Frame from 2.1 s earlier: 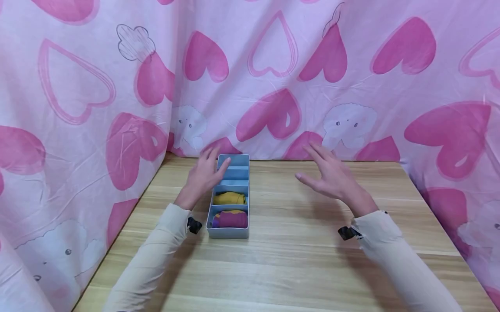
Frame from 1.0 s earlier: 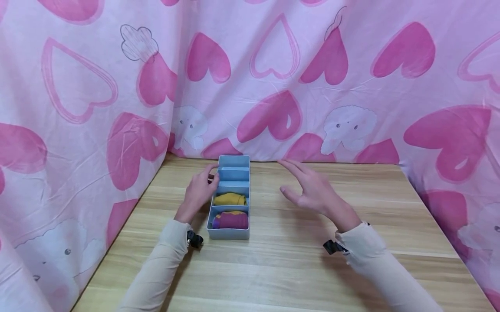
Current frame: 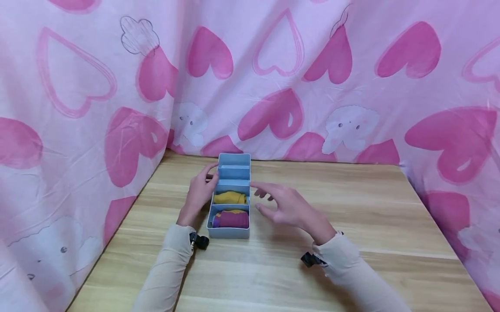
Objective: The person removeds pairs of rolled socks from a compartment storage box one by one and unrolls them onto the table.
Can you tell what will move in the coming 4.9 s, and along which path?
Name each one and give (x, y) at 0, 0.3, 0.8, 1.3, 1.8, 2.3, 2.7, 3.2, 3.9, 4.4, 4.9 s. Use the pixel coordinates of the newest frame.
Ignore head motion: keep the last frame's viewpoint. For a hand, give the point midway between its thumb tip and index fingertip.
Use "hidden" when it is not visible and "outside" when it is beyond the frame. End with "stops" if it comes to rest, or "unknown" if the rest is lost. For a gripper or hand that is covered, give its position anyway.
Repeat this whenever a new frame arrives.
purple striped sock with yellow toe: (230, 219) (230, 219) (230, 219) (229, 219) (228, 218) (229, 218) (229, 218) (228, 218) (231, 216) (235, 213) (246, 206)
right hand: (253, 196) (244, 208) (236, 219) (234, 223) (232, 222) (232, 224) (231, 224) (232, 224) (235, 221) (237, 212) (250, 206)

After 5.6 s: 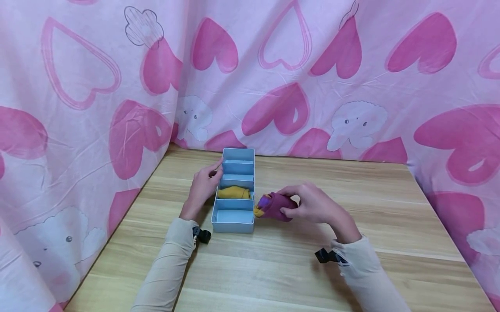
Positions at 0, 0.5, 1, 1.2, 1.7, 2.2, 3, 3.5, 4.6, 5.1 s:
purple striped sock with yellow toe: (276, 207) (278, 218) (279, 217) (279, 215) (280, 214) (280, 210) (279, 205) (279, 203) stops
left hand: (222, 162) (222, 161) (221, 161) (222, 161) (257, 181) (276, 213) (285, 233) stops
right hand: (280, 207) (281, 218) (283, 212) (285, 212) (282, 217) (283, 210) (285, 204) (281, 205) (281, 202) (282, 195)

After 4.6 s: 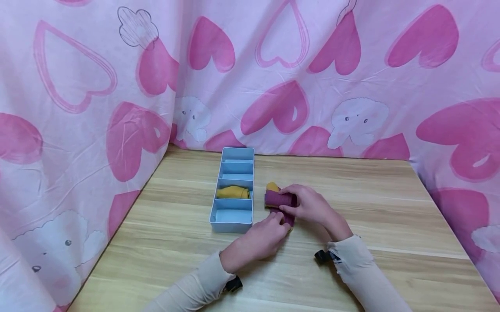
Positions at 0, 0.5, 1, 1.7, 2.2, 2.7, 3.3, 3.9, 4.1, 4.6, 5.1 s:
right hand: (280, 202) (282, 195) (284, 196) (283, 194) (283, 190) (282, 190) (284, 180) (285, 178) (285, 175) (288, 173) (294, 168)

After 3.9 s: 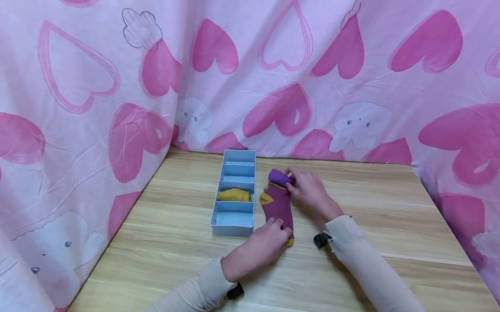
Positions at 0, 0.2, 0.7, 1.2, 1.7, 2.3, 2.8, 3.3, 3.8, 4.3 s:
purple striped sock with yellow toe: (278, 203) (278, 202) (277, 201) (277, 199) (277, 197) (279, 198) (280, 198) (281, 198) (281, 198) (288, 198)
right hand: (287, 181) (286, 178) (289, 176) (295, 171) (288, 175) (293, 181) (295, 179) (294, 175) (292, 175) (300, 170)

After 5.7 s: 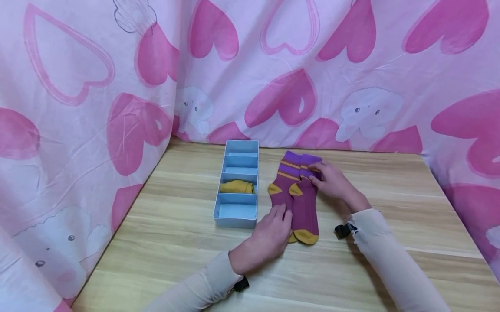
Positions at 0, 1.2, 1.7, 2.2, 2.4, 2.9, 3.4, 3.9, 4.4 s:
purple striped sock with yellow toe: (305, 198) (308, 201) (307, 185) stops
purple striped sock with yellow toe: (282, 192) (279, 193) (277, 211) stops
left hand: (291, 225) (289, 228) (289, 211) (261, 180) (249, 173) (233, 164) (227, 163) stops
right hand: (310, 173) (302, 177) (297, 172) (274, 172) (265, 175) (247, 187) (241, 190) stops

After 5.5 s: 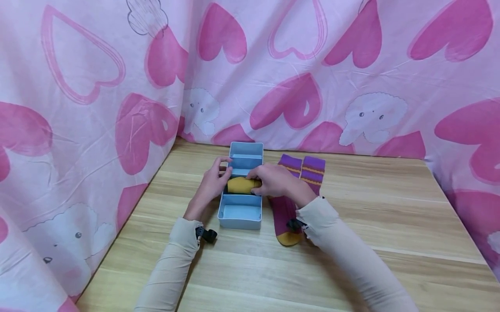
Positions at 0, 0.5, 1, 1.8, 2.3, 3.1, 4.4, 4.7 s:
rolled mustard yellow socks: (243, 185) (246, 183) (251, 177) (285, 180) (318, 190) (344, 203) stops
left hand: (232, 164) (232, 164) (232, 164) (232, 164) (232, 164) (233, 164) (278, 178) (312, 202)
right hand: (248, 188) (251, 184) (256, 177) (293, 182) (326, 191) (350, 201) stops

